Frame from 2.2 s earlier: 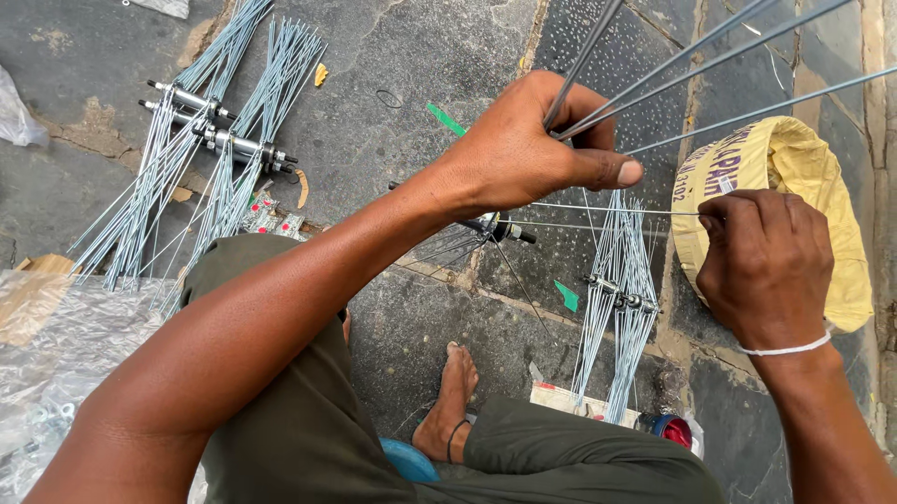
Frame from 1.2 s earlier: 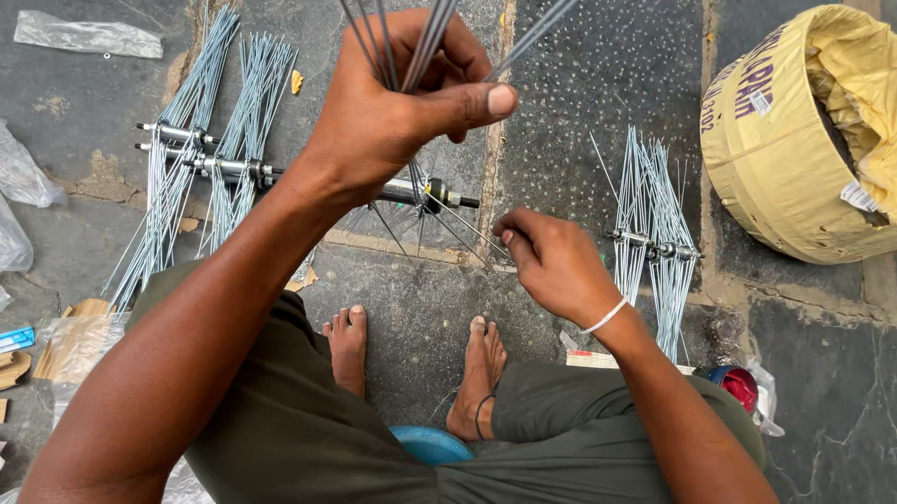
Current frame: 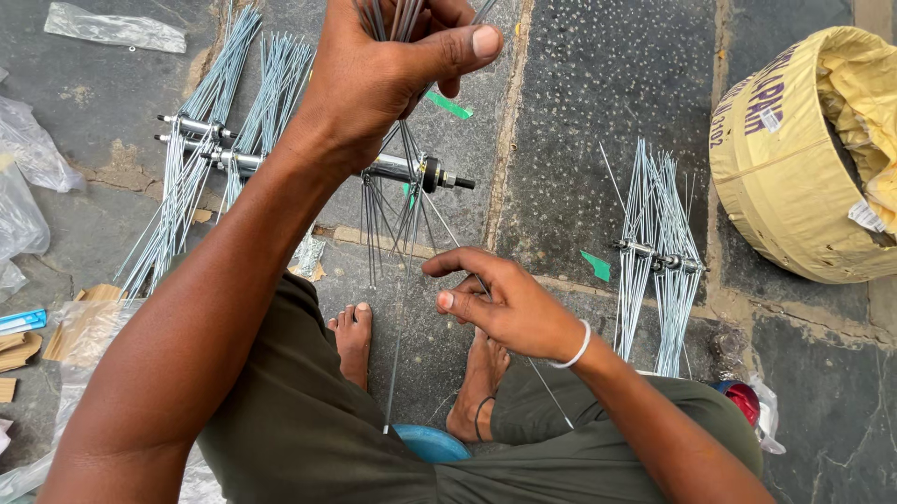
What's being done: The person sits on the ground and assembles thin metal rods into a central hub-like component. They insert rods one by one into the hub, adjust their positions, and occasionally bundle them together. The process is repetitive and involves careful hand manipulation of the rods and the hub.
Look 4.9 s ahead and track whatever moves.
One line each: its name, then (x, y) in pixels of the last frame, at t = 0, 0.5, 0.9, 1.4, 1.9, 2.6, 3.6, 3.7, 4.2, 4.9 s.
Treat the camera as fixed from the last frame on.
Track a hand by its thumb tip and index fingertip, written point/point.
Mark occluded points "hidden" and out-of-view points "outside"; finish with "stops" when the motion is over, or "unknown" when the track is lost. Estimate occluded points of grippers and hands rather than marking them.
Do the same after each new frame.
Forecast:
metal wheel hub with spokes: (395, 168) (418, 174) (403, 168) (431, 185) (431, 190) (443, 185) (440, 192) (437, 194) (433, 212) (422, 214)
left hand: (495, 42)/(470, 39) (516, 31)/(492, 46) (507, 19)/(485, 37) (502, 25)/(488, 35) (531, 84)/(478, 124) (505, 67)/(490, 125) (524, 28)/(497, 107) (528, 29)/(502, 106) (601, 153)/(585, 148) outside/(491, 34)
right hand: (445, 296)/(432, 270) (620, 148)/(564, 131) (566, 214)/(547, 239) (439, 208)/(469, 153) (425, 229)/(458, 182) (552, 251)/(539, 255) (734, 165)/(722, 154) (705, 186)/(694, 168) (748, 160)/(808, 134) (613, 332)/(557, 309)

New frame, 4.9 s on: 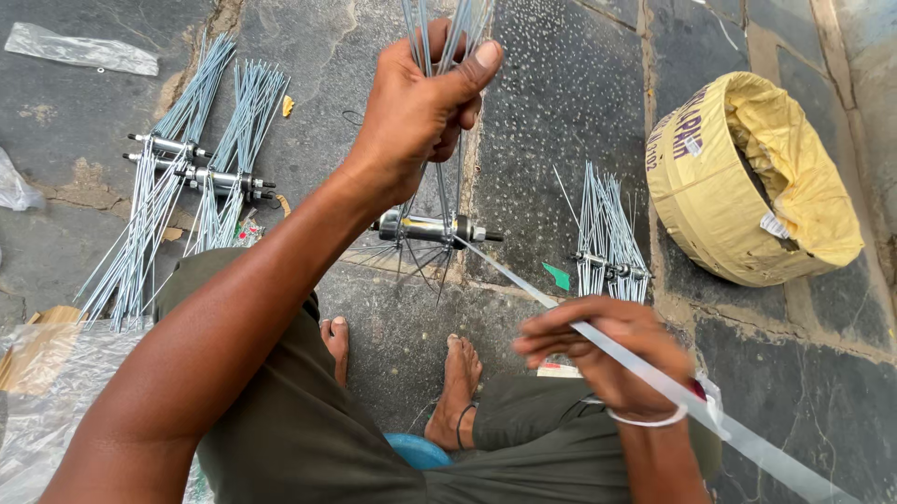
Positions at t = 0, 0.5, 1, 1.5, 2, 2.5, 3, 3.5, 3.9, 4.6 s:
metal wheel hub with spokes: (425, 228) (464, 243) (441, 222) (424, 192) (446, 217) (421, 215) (457, 245) (446, 205) (419, 210) (436, 214)
left hand: (496, 58)/(479, 84) (609, 168)/(563, 164) (546, 77)/(522, 97) (534, 62)/(523, 62) (569, 121)/(509, 121) (537, 126)/(478, 135) (551, 192)/(530, 154) (469, 65)/(460, 107) (401, 45)/(393, 94) (491, 133)/(492, 111)
right hand: (588, 321)/(540, 307) (716, 105)/(679, 119) (404, 262)/(417, 251) (426, 269)/(431, 265) (543, 211)/(538, 212) (448, 285)/(454, 270) (517, 197)/(506, 240) (442, 273)/(454, 269) (440, 257)/(441, 256) (512, 260)/(547, 243)

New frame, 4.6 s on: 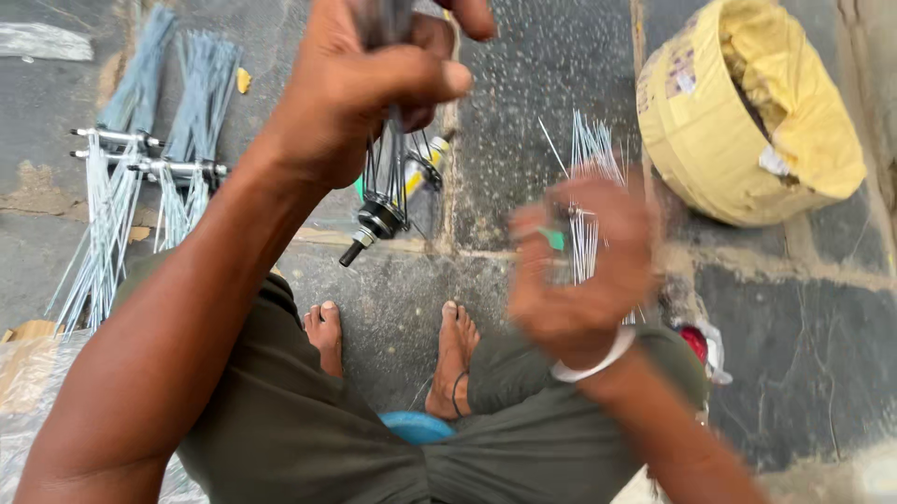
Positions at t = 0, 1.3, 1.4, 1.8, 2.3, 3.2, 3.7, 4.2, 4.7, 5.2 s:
metal wheel hub with spokes: (401, 189) (381, 210) (392, 218) (404, 215) (391, 194) (401, 190) (415, 212) (407, 200) (402, 223) (411, 248)
left hand: (456, 89)/(456, 63) (502, 205)/(523, 135) (505, 183)/(521, 137) (446, 50)/(447, 40) (475, 59)/(462, 67) (521, 107)/(501, 105) (527, 106)/(500, 110) (537, 120)/(507, 119) (546, 193)/(505, 158) outside/(393, 11)
right hand: (492, 235)/(530, 215) (670, 137)/(609, 119) (598, 154)/(583, 131) (428, 251)/(444, 245) (436, 240)/(447, 234) (459, 236)/(476, 235) (512, 241)/(522, 233) (507, 243)/(527, 245) (703, 92)/(711, 60) (413, 236)/(357, 286)

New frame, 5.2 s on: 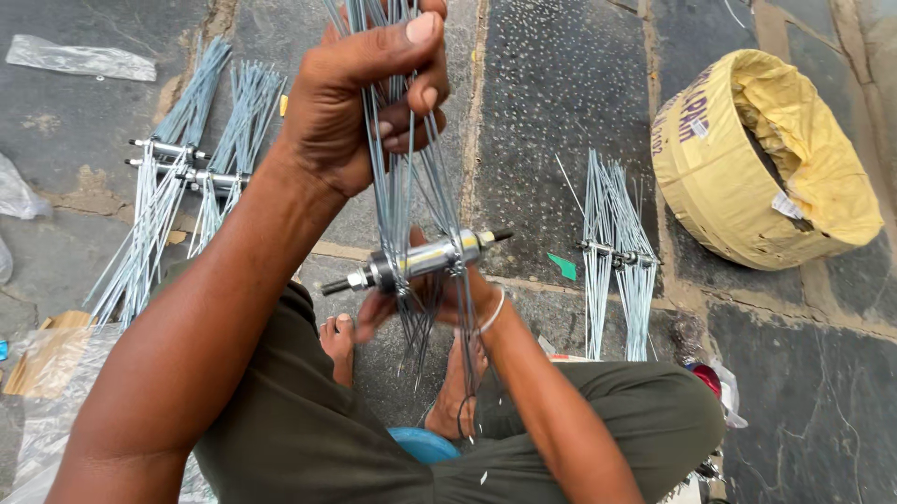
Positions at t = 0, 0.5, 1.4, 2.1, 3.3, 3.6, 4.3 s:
metal wheel hub with spokes: (423, 260) (495, 110) (551, 208) (587, 212) (563, 213) stops
left hand: (415, 34)/(425, 45) (378, 6)/(379, 23) (555, 155)/(543, 160) (613, 179)/(581, 166) (406, 346)/(398, 343) (304, 361)/(298, 360) (252, 301)/(242, 292)
right hand: (428, 248)/(372, 295) (599, 250)/(604, 235) (549, 293)/(556, 298) (565, 288)/(579, 300) (465, 336)/(470, 333) (491, 332)/(495, 326) (519, 223)/(521, 179)

